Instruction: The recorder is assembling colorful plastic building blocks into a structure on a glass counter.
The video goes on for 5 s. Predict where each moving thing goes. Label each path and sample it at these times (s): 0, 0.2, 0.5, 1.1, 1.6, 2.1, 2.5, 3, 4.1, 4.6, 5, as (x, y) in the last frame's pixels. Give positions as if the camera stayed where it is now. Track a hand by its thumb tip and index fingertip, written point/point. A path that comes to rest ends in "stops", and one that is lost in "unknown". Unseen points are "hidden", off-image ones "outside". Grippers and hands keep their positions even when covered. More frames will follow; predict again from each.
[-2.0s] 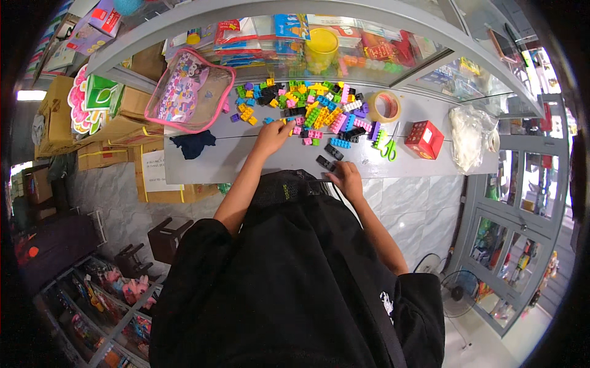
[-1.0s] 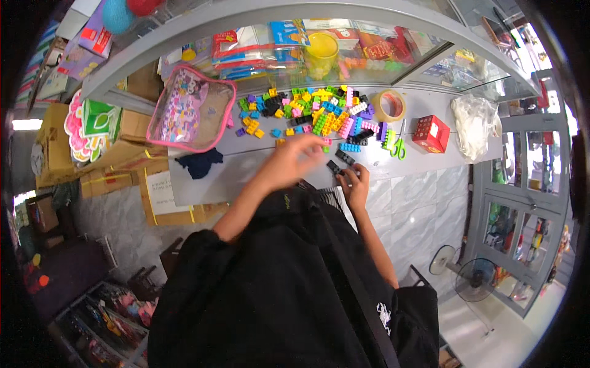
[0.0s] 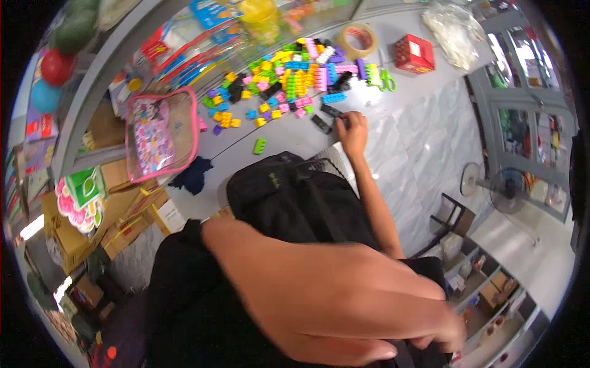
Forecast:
long green brick: (291, 86) (291, 86) (291, 86) (291, 86) (291, 86) (291, 86) (291, 86) (291, 86) (291, 86) (292, 80) (264, 88)
left hand: (421, 355)/(465, 352) outside unknown

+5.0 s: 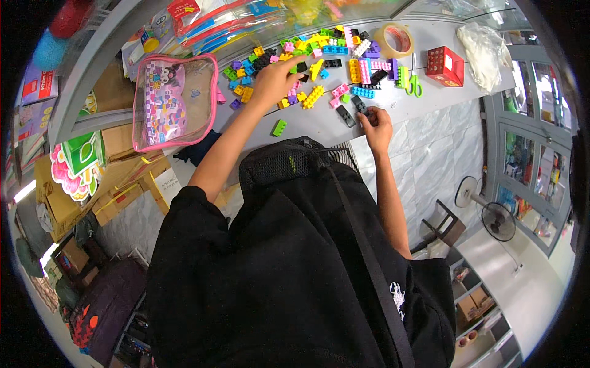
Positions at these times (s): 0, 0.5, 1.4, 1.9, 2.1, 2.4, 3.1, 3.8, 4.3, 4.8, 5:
long black brick: (360, 105) (360, 105) (359, 105) (360, 104) (360, 105) (360, 105) (357, 105) (353, 108) stops
short black brick: hidden hidden (261, 71) (261, 71) (262, 72) (253, 80) (253, 121) stops
long green brick: (295, 68) (279, 66) stops
left hand: (301, 76)/(305, 59) (280, 136)/(264, 136) (264, 100)/(254, 82) (260, 78)/(251, 68) (268, 73)/(259, 67) (255, 89)/(246, 83) (256, 128)/(248, 120) (249, 125)/(240, 121) stops

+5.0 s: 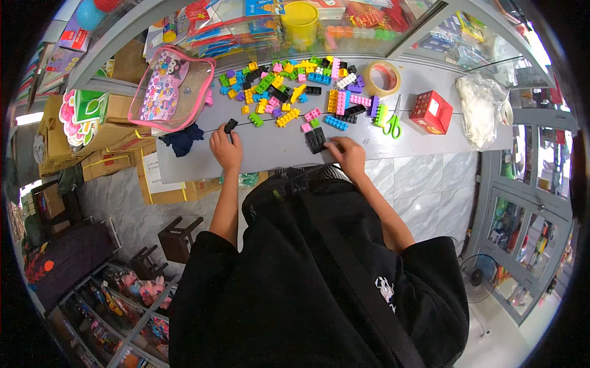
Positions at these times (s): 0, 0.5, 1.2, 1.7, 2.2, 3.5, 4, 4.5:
long black brick: (312, 142) (312, 142) (314, 143) (313, 142) (314, 142) (312, 141) (319, 144) (323, 152)
long black brick: (320, 138) (320, 138) (321, 142) (322, 140) (322, 141) (320, 140) (326, 143) (340, 148)
long blue brick: (336, 122) (335, 127) (320, 129) (330, 127) (329, 126) (316, 143) (323, 139) (333, 163)
left hand: (231, 132)/(224, 124) (233, 133)/(209, 125) (310, 141)/(307, 137) (310, 141)/(307, 137) (310, 141)/(307, 138) (308, 140)/(306, 144) (311, 153)/(307, 144) (329, 172)/(322, 141)
right hand: (330, 144)/(333, 139) (341, 133)/(343, 124) (325, 137)/(327, 128) (330, 135)/(332, 131) (330, 134)/(332, 130) (325, 147)/(320, 135) (331, 146)/(330, 138) (343, 170)/(343, 129)

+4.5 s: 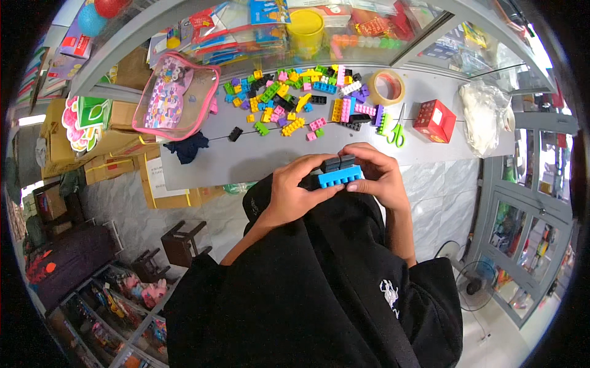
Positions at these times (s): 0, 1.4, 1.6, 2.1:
long black brick: (330, 166) (337, 144) (340, 141) hidden
long black brick: (348, 162) (345, 142) (348, 140) hidden
long blue brick: (340, 177) (339, 147) (342, 143) hidden
left hand: (335, 184)/(329, 154) (312, 159)/(305, 157) (311, 157)/(303, 155) (309, 149)/(304, 149)
right hand: (349, 183)/(350, 142) (343, 148)/(350, 138) (345, 144)/(353, 135) (334, 124)/(347, 101)

